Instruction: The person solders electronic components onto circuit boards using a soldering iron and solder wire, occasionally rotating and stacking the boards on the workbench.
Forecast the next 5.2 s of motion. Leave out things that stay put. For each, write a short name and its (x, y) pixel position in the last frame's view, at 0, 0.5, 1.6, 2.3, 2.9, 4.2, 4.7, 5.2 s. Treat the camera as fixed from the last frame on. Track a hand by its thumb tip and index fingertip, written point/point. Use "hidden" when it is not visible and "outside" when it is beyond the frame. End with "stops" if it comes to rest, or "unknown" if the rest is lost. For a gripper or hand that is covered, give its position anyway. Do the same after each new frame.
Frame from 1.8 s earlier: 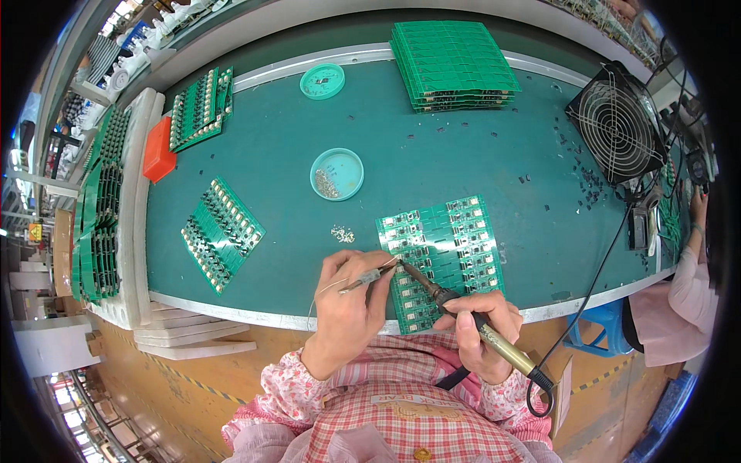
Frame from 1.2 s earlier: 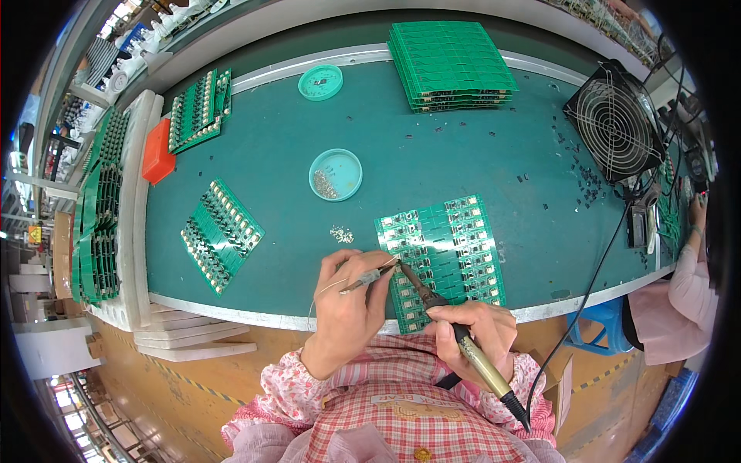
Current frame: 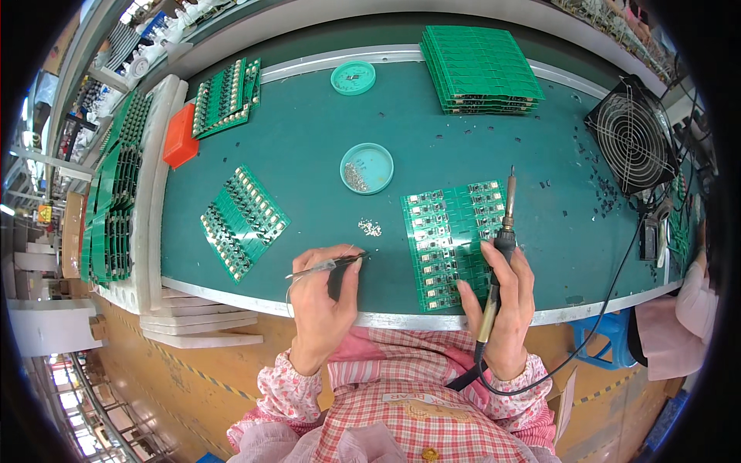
soldering iron: (501, 258) (502, 261) (498, 266) (496, 311) (494, 311) (483, 314) (501, 310) (479, 283)
metal tweezers: (325, 266) (338, 261) (386, 262) (390, 264) (391, 264) (393, 263) (395, 265) hidden
thin solder wire: (300, 275) (310, 269) (354, 270) (354, 271) (354, 271) (356, 271) (358, 274) (363, 282)
left hand: (352, 265)/(354, 257) (359, 261)/(362, 253) (403, 262)/(412, 252) (406, 262)/(412, 251) (406, 263)/(411, 250) (407, 264)/(415, 251) (410, 265)/(414, 253) (398, 287)/(410, 269)
right hand: (460, 285)/(483, 249) (464, 287)/(485, 251) (460, 290)/(483, 255) (483, 326)/(487, 308) (481, 326)/(485, 307) (459, 310)/(463, 300) (484, 311)/(486, 303) (458, 300)/(459, 280)

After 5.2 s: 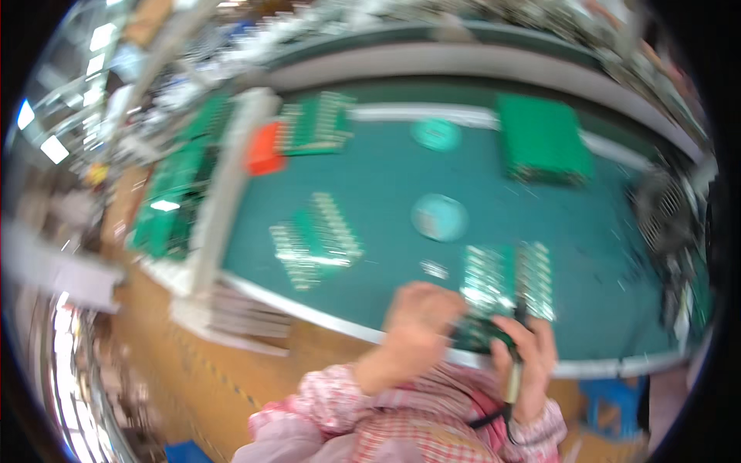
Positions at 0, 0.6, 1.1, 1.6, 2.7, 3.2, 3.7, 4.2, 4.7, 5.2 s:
soldering iron: (518, 330) (525, 323) (540, 332) (541, 329) (545, 332) (541, 336) (541, 336) (537, 365) (535, 363) (526, 358)
metal tweezers: hidden hidden (397, 301) (385, 295) (406, 300) (440, 307) (445, 311) stops
thin solder wire: (420, 314) (423, 323) (411, 306) (400, 290) (423, 294) (414, 307) (418, 310) stops
left hand: (449, 324)/(464, 309) (457, 346)/(471, 334) (417, 305)/(419, 297) (408, 301)/(410, 292) (430, 305)/(435, 298) (455, 311)/(462, 304) (456, 313)/(466, 303) stops
right hand: (497, 343)/(502, 324) (514, 339)/(512, 339) (522, 333)/(523, 327) (518, 337)/(522, 329) (520, 338)/(529, 327) (519, 341)/(530, 330) (518, 342)/(529, 331) (531, 376)/(534, 365) (526, 372)/(530, 362) (515, 354)/(515, 352)

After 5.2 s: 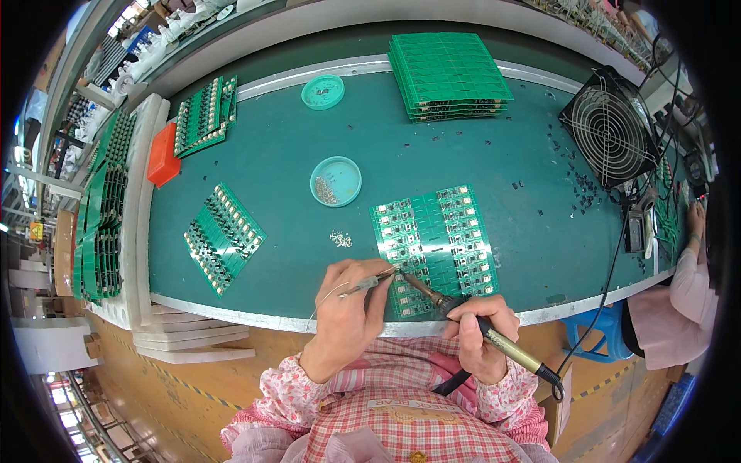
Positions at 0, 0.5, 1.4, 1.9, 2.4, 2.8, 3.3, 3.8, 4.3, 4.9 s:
soldering iron: (470, 318) (463, 322) (472, 310) (459, 261) (472, 268) (473, 262) (472, 260) (468, 271) (479, 269) (480, 272)
metal tweezers: (367, 284) (369, 283) (370, 282) (313, 278) (304, 274) (304, 263) (308, 267) (296, 268) (299, 262) (298, 269)
thin solder wire: (336, 288) (336, 288) (336, 285) (332, 265) (320, 259) (318, 250) (315, 250) (312, 249) (313, 250) (313, 256)
left hand: (382, 282)/(387, 270) (383, 283)/(388, 269) (383, 281)/(388, 269) (341, 277)/(341, 267) (325, 276)/(323, 268) (327, 266)/(324, 255) (337, 272)/(339, 254) (321, 268)/(314, 257) (320, 264)/(320, 255) (319, 268)/(319, 261)
right hand: (456, 315)/(456, 313) (443, 318)/(447, 315) (448, 321)/(455, 304) (427, 295)/(445, 247) (445, 291)/(465, 257) (446, 286)/(465, 255) (445, 282)/(461, 252) (443, 293)/(455, 262) (456, 289)/(465, 264) (457, 290)/(466, 266)

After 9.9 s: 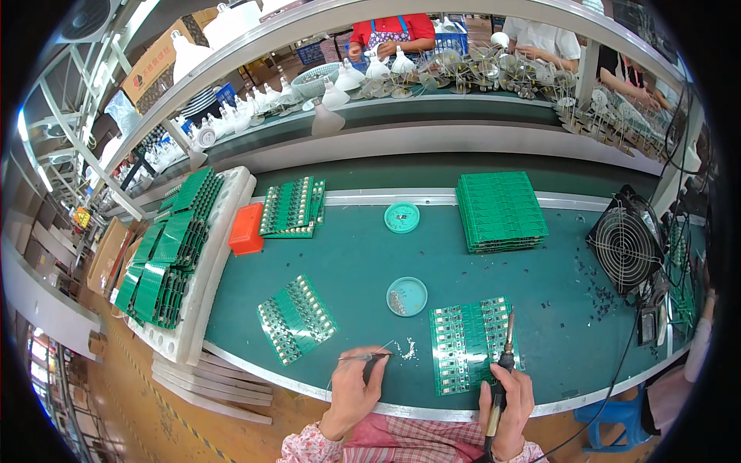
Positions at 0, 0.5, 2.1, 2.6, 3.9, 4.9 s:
soldering iron: (504, 375) (502, 372) (510, 364) (511, 361) (500, 378) (503, 380)
metal tweezers: (364, 357) (370, 361) (379, 354) (380, 352) (406, 373) (414, 376)
thin solder wire: (380, 348) (383, 352) (360, 362) (359, 360) (393, 374) (392, 379)
left hand: (382, 361)/(382, 358) (387, 366)/(385, 357) (395, 360)/(392, 358) (395, 358)/(392, 356) (425, 377)/(428, 372) (426, 375)/(432, 369)
right hand: (488, 387)/(497, 368) (485, 390)/(493, 373) (495, 384)/(500, 367) (496, 381)/(502, 364) (470, 393)/(491, 365) (475, 395)/(493, 373)

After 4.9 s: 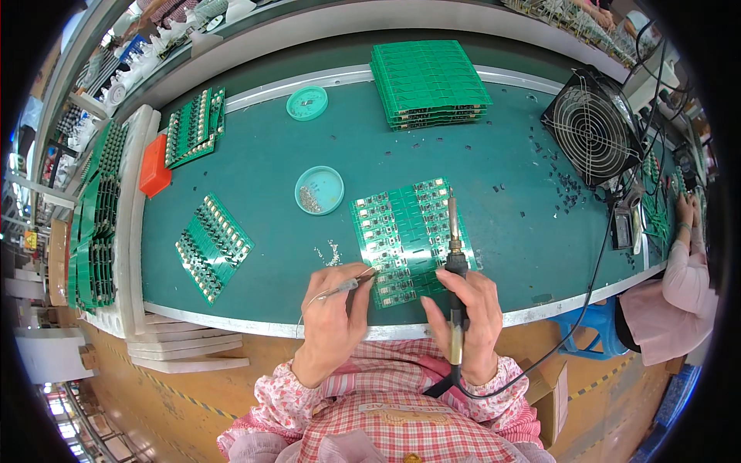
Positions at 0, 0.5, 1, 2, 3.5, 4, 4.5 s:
soldering iron: (456, 281) (464, 321) (458, 321) (446, 329) (457, 308) (452, 313) (451, 309)
right hand: (426, 302)/(442, 273) (448, 328)/(454, 314) (442, 330)/(448, 319) (422, 322)/(428, 315) (437, 299)/(442, 293) (425, 306)/(432, 299) (429, 303)/(433, 296)

